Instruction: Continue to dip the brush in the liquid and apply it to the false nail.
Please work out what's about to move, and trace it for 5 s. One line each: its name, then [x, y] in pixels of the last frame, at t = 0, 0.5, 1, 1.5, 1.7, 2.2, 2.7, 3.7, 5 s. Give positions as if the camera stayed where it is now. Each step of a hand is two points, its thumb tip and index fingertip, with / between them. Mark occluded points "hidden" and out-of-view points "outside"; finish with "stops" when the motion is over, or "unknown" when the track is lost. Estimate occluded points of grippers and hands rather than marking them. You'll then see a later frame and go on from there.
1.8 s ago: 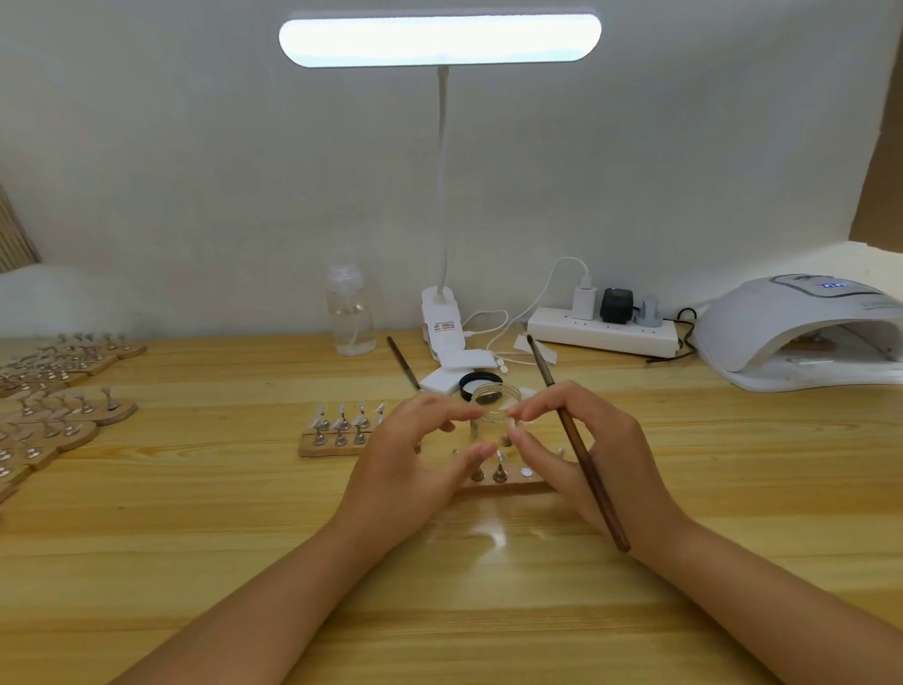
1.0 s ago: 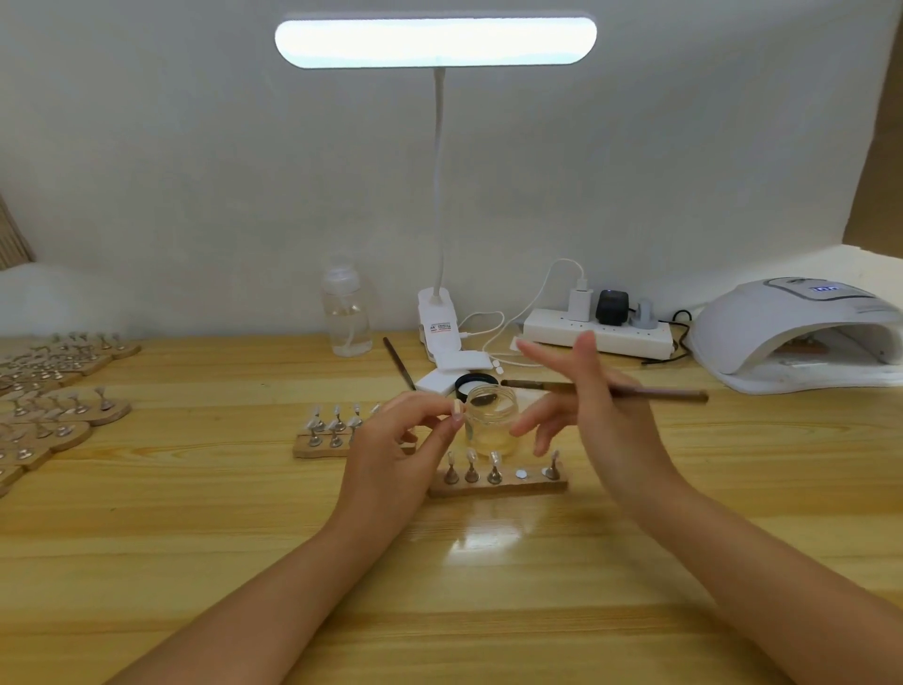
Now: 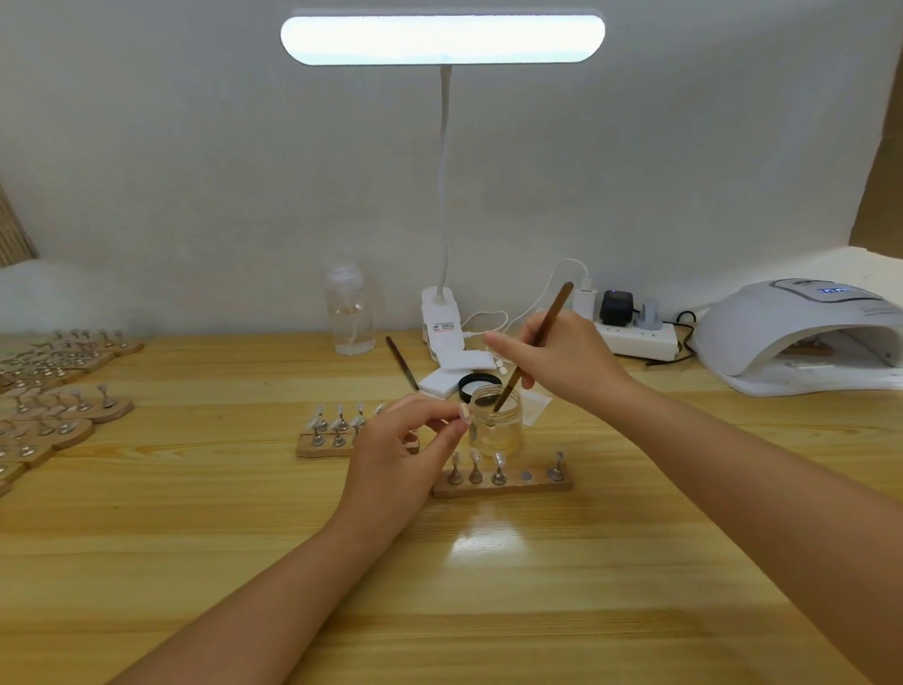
brown-handled nail brush: [533, 347] [578, 335] [600, 352] [594, 446] [577, 449] [591, 451] [577, 445] [573, 441] [577, 434]
right hand: [479, 329]/[507, 364] [537, 302]/[559, 345] [571, 302]/[551, 334] [529, 388]/[509, 416] [516, 392]/[491, 420] [542, 386]/[504, 427] [539, 383]/[497, 418] [534, 381]/[495, 420] [536, 376]/[497, 428]

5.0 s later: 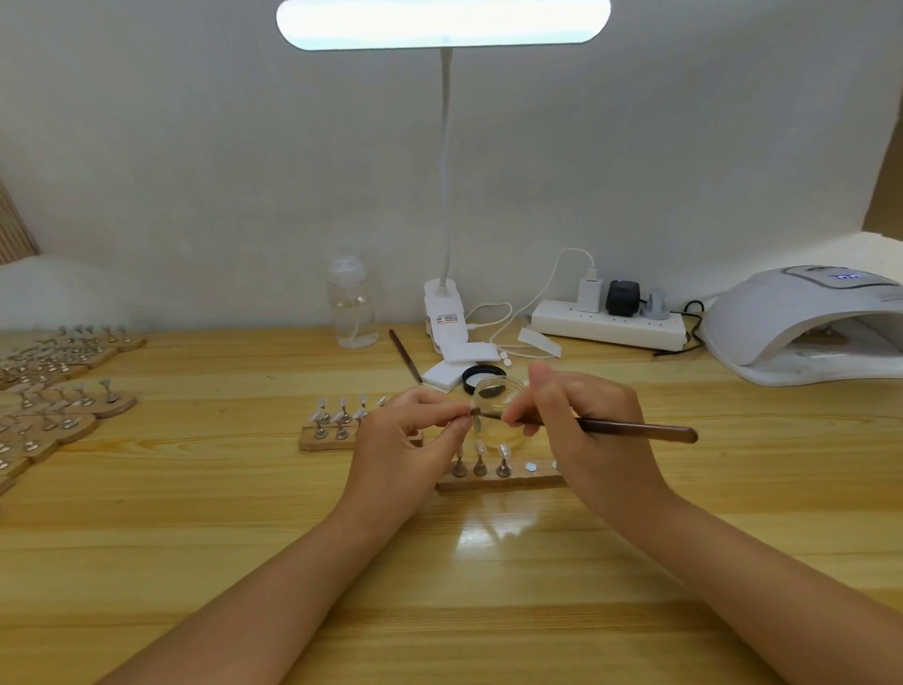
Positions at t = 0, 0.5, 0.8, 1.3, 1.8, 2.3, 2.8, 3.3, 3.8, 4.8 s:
brown-handled nail brush: [584, 424] [599, 426] [608, 424] [596, 431] [600, 432] [588, 428] [622, 427] [590, 448] [583, 459] [602, 453]
right hand: [542, 365]/[502, 419] [550, 361]/[509, 413] [544, 360]/[518, 420] [550, 366]/[508, 404] [550, 367]/[509, 422] [542, 366]/[503, 408] [584, 356]/[542, 367] [535, 390]/[510, 428] [532, 392]/[498, 430] [547, 385]/[501, 423]

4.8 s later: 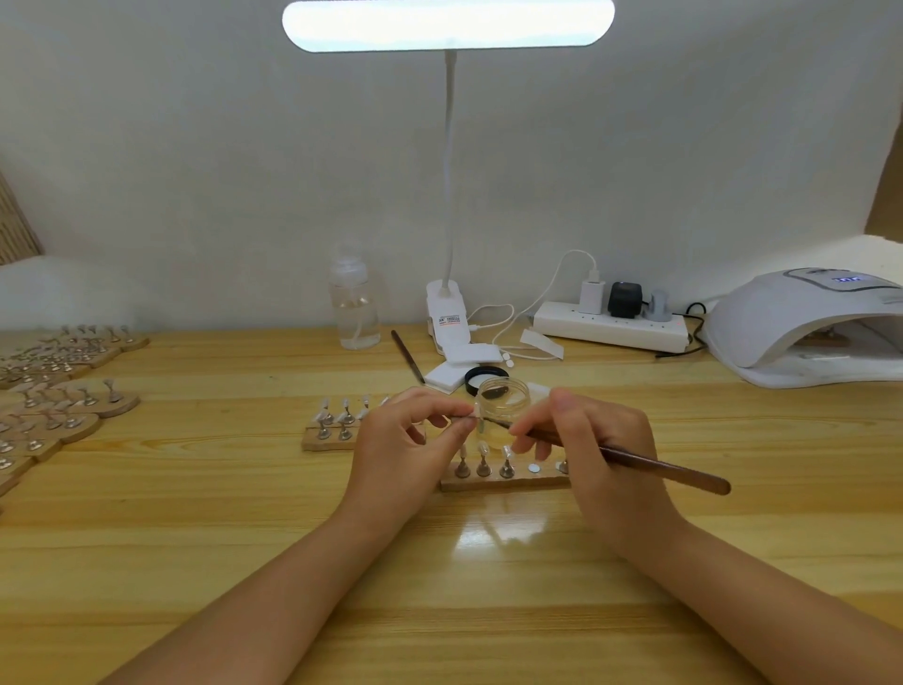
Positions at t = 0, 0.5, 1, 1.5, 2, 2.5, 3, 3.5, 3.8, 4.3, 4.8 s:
brown-handled nail brush: [607, 453] [584, 447] [602, 446] [594, 448] [590, 443] [594, 450] [592, 446] [588, 449] [587, 449] [588, 445] [606, 442]
right hand: [551, 386]/[505, 424] [527, 383]/[493, 424] [550, 378]/[501, 421] [536, 383]/[494, 430] [543, 379]/[494, 415] [531, 380]/[493, 425] [539, 382]/[495, 418] [536, 383]/[491, 429] [532, 381]/[492, 426] [540, 379]/[493, 416] [558, 376]/[507, 432]

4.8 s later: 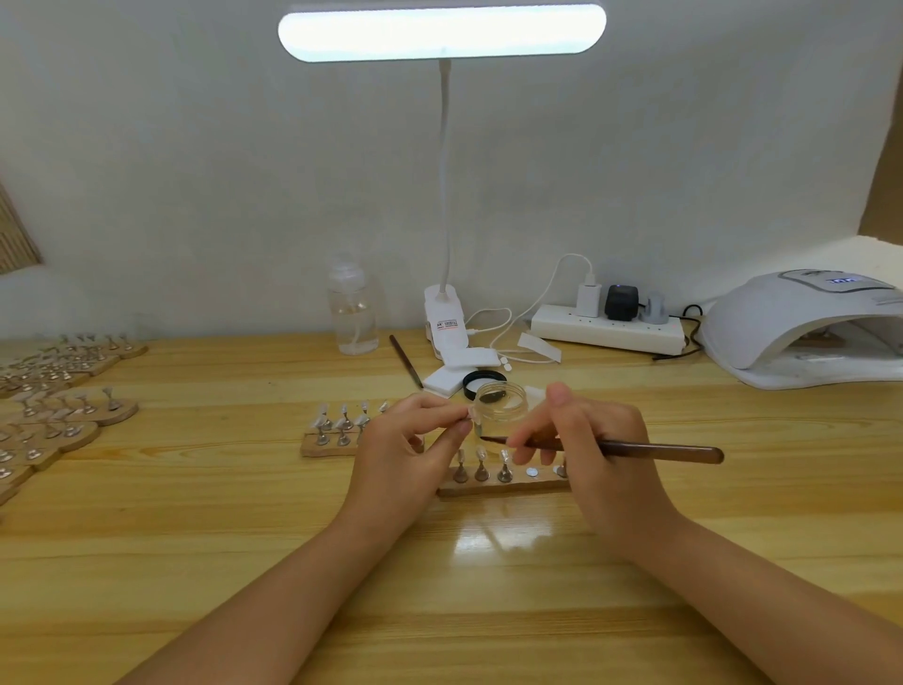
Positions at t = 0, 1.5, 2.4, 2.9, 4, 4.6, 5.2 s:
brown-handled nail brush: [601, 446] [555, 451] [606, 455] [594, 469] [617, 460] [597, 467] [662, 399]
false nail on metal stand: [470, 415] [486, 427] [537, 441] [531, 462] stops
false nail on metal stand: [562, 469] [562, 469] [562, 469] [562, 469] [564, 461] [534, 440] [487, 426]
left hand: [473, 423]/[488, 405] [493, 439]/[502, 418] [517, 479]/[498, 422] [511, 482]/[499, 433] [501, 476]/[492, 431] [530, 462]/[516, 425] [482, 434]/[499, 414]
right hand: [553, 381]/[503, 437] [474, 447]/[485, 403] [529, 442]/[537, 420] [521, 459]/[526, 438] [547, 456]/[564, 439] [522, 442]/[534, 426] [621, 352]/[552, 363]

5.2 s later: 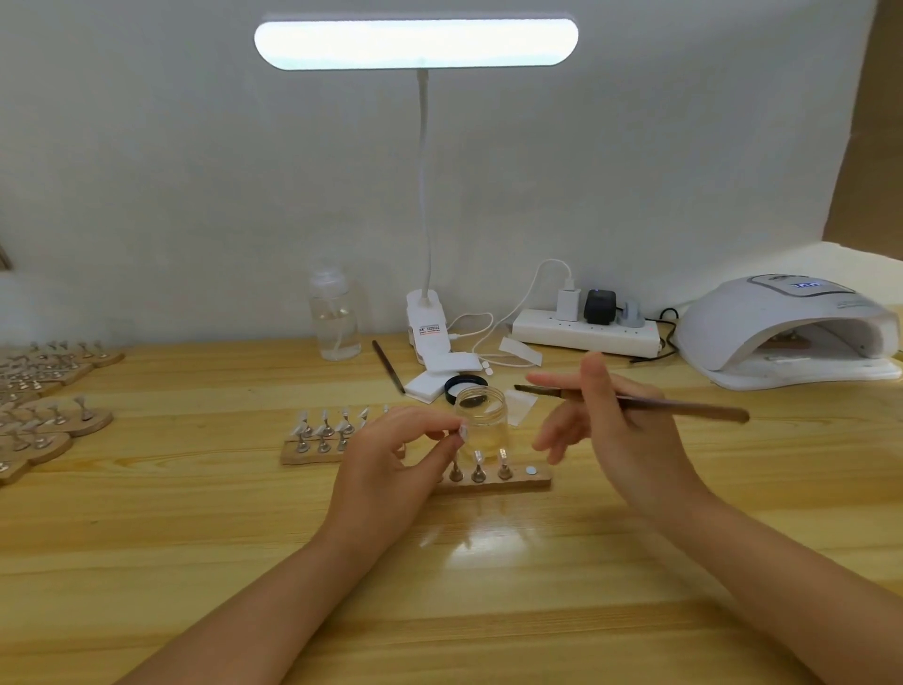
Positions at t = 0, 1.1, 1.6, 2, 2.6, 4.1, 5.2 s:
brown-handled nail brush: [631, 403] [539, 339] [576, 329] [560, 404] [573, 436] [574, 428] [562, 442]
right hand: [591, 357]/[526, 369] [488, 319]/[520, 357] [530, 300]/[552, 340] [512, 363]/[486, 378] [536, 374]/[485, 423] [531, 369]/[489, 418] [520, 383]/[477, 433]

